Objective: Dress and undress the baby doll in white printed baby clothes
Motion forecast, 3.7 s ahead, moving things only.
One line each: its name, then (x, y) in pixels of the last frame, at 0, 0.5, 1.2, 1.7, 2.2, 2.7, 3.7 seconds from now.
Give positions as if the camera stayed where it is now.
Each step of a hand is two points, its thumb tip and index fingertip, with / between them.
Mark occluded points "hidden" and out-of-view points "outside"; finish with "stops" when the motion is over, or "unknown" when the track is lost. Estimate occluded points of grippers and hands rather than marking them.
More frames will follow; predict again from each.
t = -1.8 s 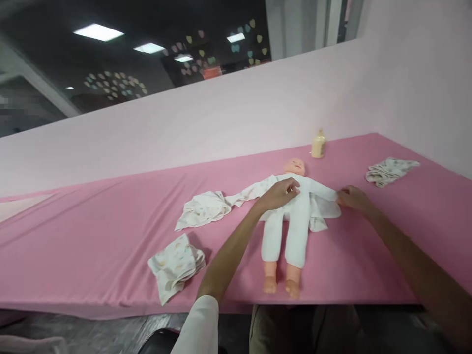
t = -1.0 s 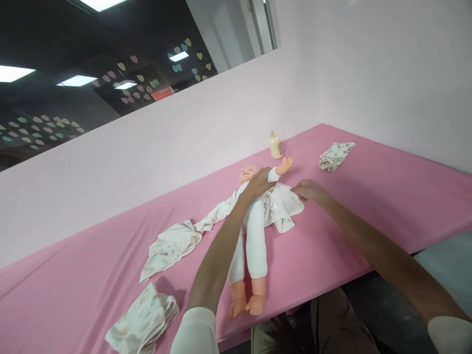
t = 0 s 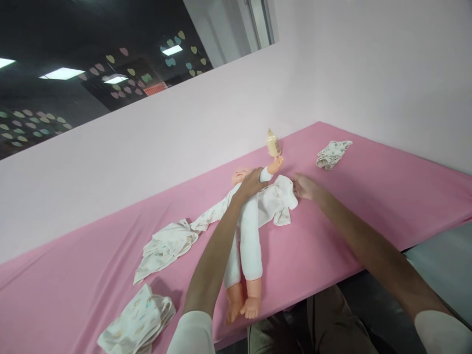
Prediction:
baby doll: (248, 220) (248, 222) (250, 222) (250, 222) (250, 221) (252, 221) (260, 216)
left hand: (267, 183)/(266, 177) (267, 183)/(266, 178) (267, 186)/(269, 177) (288, 186)/(285, 181) (286, 181)/(280, 184) (285, 181)/(279, 187) (275, 186)/(276, 185)
right hand: (288, 179)/(286, 184) (285, 199)/(287, 199) (302, 175)/(298, 175) (274, 192)/(276, 183) (288, 173)/(290, 173) (293, 174)/(291, 172) (281, 184)/(275, 179)

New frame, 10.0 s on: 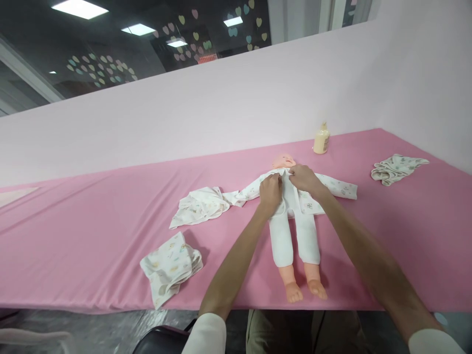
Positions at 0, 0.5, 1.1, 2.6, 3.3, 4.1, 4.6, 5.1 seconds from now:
left hand: (277, 180)/(281, 186) (276, 178)/(279, 183) (280, 181)/(283, 184) (277, 178)/(274, 183) (280, 180)/(278, 184) (281, 194)/(282, 195) (280, 194)/(281, 196) (277, 191)/(280, 193)
right hand: (295, 180)/(297, 178) (295, 179)/(296, 179) (290, 177)/(286, 183) (283, 177)/(279, 175) (287, 178)/(285, 179) (296, 202)/(292, 199) (295, 194)/(290, 194) (297, 194)/(290, 196)

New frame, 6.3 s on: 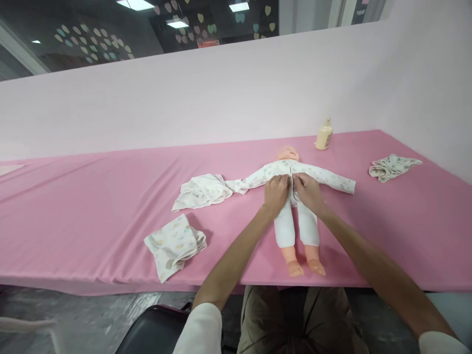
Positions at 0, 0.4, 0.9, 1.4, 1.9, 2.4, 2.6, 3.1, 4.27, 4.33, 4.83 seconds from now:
right hand: (295, 177)/(295, 187) (294, 179)/(290, 178) (293, 181)/(291, 179) (291, 180)/(293, 179) (288, 180)/(292, 179) (290, 180)/(292, 180) (290, 181)/(290, 181) (292, 184)/(289, 183) (344, 181)/(339, 181) (361, 176)/(355, 176) (381, 174)/(386, 171)

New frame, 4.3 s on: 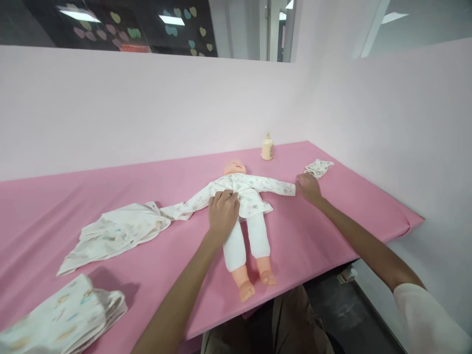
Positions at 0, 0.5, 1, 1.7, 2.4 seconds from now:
white printed baby pants: (319, 168) (318, 168) (321, 167) (284, 208) (261, 263)
left hand: (234, 201)/(239, 199) (232, 201)/(235, 202) (233, 197)/(236, 195) (251, 179)/(249, 180) (264, 167)/(248, 172)
right hand: (298, 182)/(294, 182) (312, 178)/(315, 175) (332, 150)/(328, 151) (319, 165)/(322, 168) (312, 207)/(292, 185)

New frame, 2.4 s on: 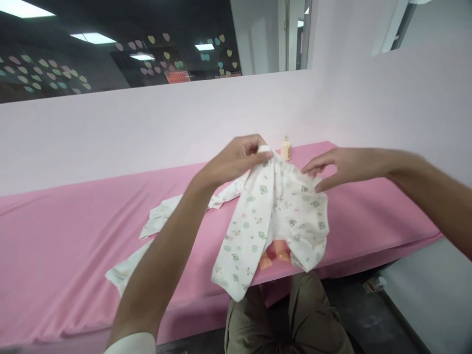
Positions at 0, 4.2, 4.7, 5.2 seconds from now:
white printed baby pants: (271, 216) (267, 223) (270, 229) (264, 263)
left hand: (275, 156)/(264, 161) (236, 200)/(244, 199) (262, 228)/(272, 214) (242, 273)/(237, 289)

